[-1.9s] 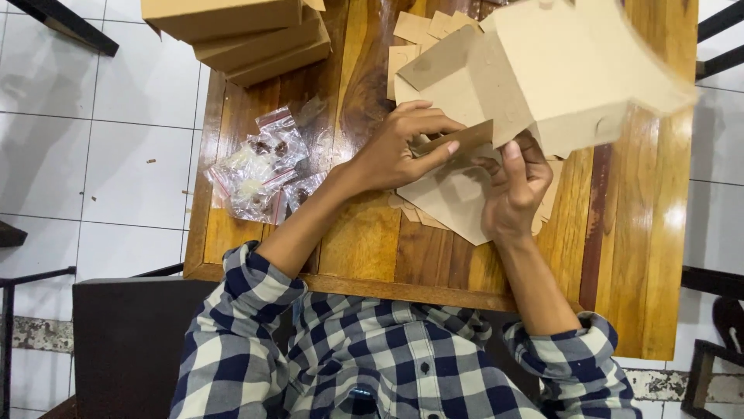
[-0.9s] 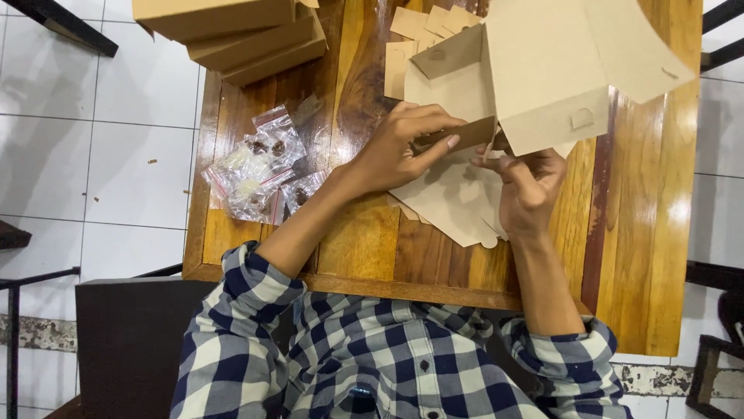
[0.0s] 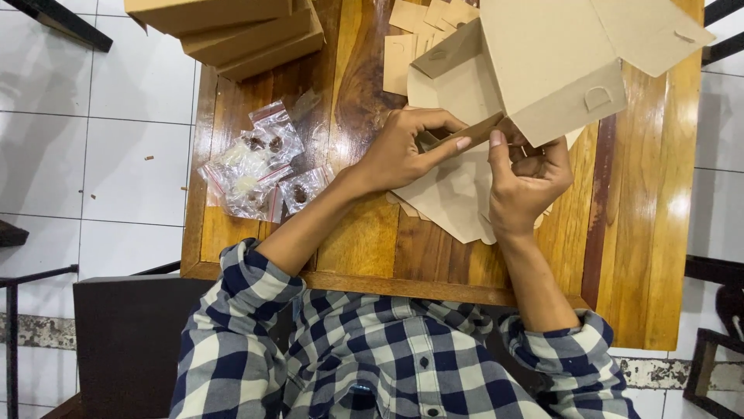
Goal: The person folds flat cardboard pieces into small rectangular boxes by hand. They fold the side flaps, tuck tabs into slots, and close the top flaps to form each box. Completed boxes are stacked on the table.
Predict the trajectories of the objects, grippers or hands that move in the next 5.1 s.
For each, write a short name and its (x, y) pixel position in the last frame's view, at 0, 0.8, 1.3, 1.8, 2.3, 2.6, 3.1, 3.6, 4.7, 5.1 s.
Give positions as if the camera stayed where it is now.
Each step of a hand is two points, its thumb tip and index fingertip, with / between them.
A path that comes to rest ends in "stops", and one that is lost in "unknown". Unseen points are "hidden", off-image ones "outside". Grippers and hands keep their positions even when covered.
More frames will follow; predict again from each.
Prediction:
brown folding cardboard box: (511, 72) (508, 74) (502, 71) (491, 75) (496, 88) (543, 153) (453, 155) (437, 150) (448, 156) (445, 151)
left hand: (469, 143)/(475, 139) (464, 142)/(469, 134) (464, 143)/(470, 132) (471, 142)/(473, 130) (459, 162)/(464, 153) (448, 181)/(446, 178) (401, 112)/(407, 116) (456, 126)/(456, 123) (483, 142)/(476, 144) (470, 134)/(464, 138)
right hand: (497, 132)/(522, 130) (483, 144)/(506, 126) (480, 134)/(502, 126) (490, 128)/(518, 116) (562, 133)/(537, 115) (556, 105)/(536, 94) (513, 121)/(514, 110) (496, 146)/(499, 147) (505, 118)/(508, 133) (523, 117)/(498, 128)

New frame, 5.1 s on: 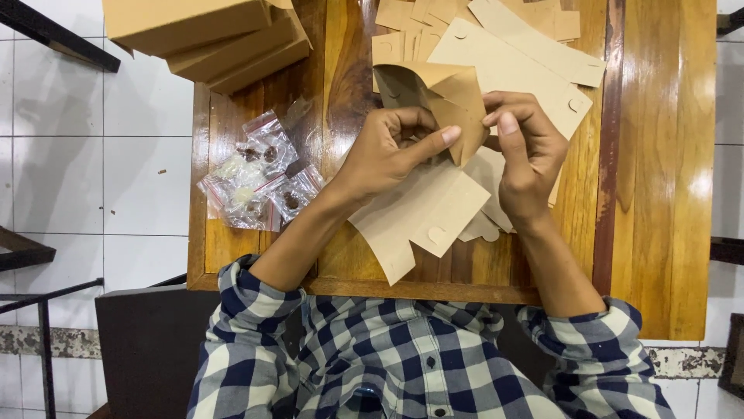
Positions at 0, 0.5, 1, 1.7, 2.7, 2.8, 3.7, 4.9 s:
brown folding cardboard box: (432, 151) (439, 155) (446, 153) (457, 117) (460, 163) (458, 168) (442, 120) (437, 108)
left hand: (455, 133)/(452, 137) (474, 157)/(470, 133) (469, 140)/(464, 155) (486, 204)/(489, 199) (489, 109)/(505, 100) (496, 113)/(510, 111) (516, 220)/(524, 210) (492, 127)/(484, 134)
right hand: (510, 112)/(487, 124) (492, 121)/(491, 94) (506, 113)/(486, 108) (562, 70)/(514, 79) (522, 87)/(498, 84) (521, 87)/(493, 86) (503, 104)/(508, 101) (547, 95)/(535, 81)

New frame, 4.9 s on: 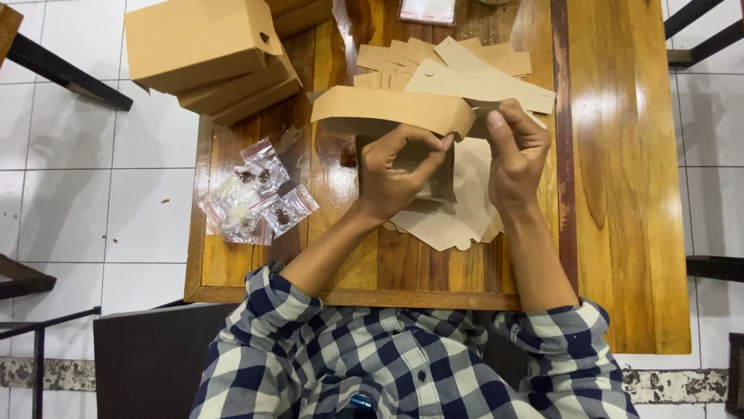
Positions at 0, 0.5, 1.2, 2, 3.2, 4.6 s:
brown folding cardboard box: (405, 130) (394, 131) (392, 135) (391, 135) (390, 132) (431, 105)
left hand: (447, 144)/(440, 149) (449, 143)/(440, 129) (454, 142)/(448, 133) (445, 158)/(454, 130) (439, 139)/(434, 128) (418, 121)/(393, 97)
right hand: (499, 118)/(489, 108) (469, 131)/(466, 126) (467, 125)/(464, 122) (461, 128)/(457, 127) (447, 138)/(454, 132) (476, 117)/(519, 86)

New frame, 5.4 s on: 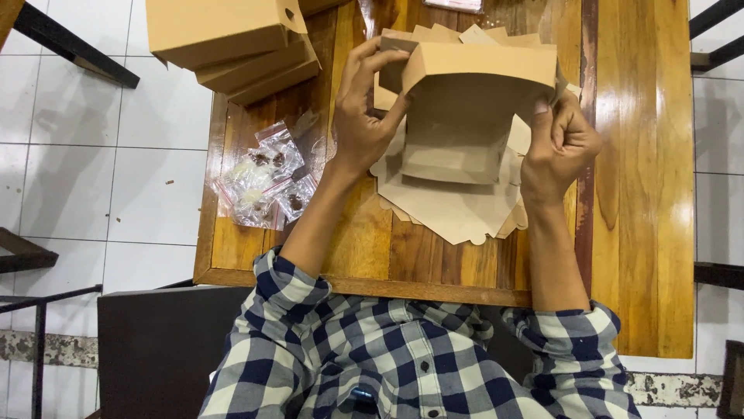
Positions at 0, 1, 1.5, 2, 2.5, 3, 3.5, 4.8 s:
brown folding cardboard box: (467, 111) (495, 127) (507, 129) (509, 130) (510, 131) (509, 131) (508, 132) (507, 150)
left hand: (410, 87)/(399, 55) (452, 131)/(465, 110) (457, 132)/(458, 119) (457, 131)/(461, 121) (456, 133)/(461, 124) (455, 133)/(461, 124) (454, 131)/(461, 118) (456, 140)/(470, 103)
right hand: (544, 98)/(554, 148) (456, 143)/(468, 132) (484, 133)/(488, 131) (475, 141)/(481, 138) (473, 142)/(480, 142) (469, 140)/(476, 139) (474, 145)/(466, 145) (452, 148)/(445, 147)

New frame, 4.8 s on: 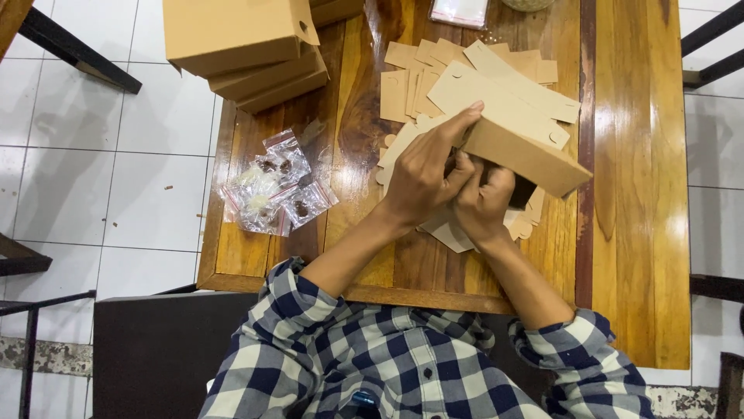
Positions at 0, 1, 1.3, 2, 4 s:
brown folding cardboard box: (514, 161) (440, 124) (445, 118) (446, 126) (443, 155)
left hand: (465, 150)/(479, 114) (383, 98)/(373, 52) (392, 103)/(398, 56) (399, 109)/(404, 52) unknown
right hand: (458, 158)/(452, 157) (453, 182)/(440, 179) (493, 139)/(533, 96) (475, 142)/(494, 97) (496, 133)/(497, 140)

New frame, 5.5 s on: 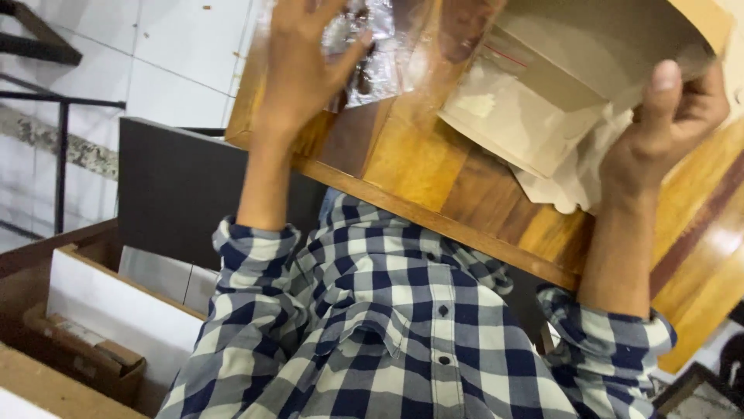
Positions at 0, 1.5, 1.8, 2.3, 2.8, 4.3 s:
brown folding cardboard box: (570, 76) (580, 67) (586, 47) (544, 65) (536, 64) (538, 77)
small zip bag with brown pieces: (349, 29) (561, 77) (561, 77) hidden hidden hidden
left hand: (379, 37)/outside (526, 192)/(451, 103) (551, 168)/(492, 55) (542, 144)/(501, 42) (529, 136)/(489, 41) (509, 128)/(508, 52)
right hand: (672, 66)/(664, 102) (681, 49)/(667, 55) (648, 73)/(646, 81) (581, 132)/(605, 59) (566, 136)/(597, 65) (544, 148)/(580, 51)

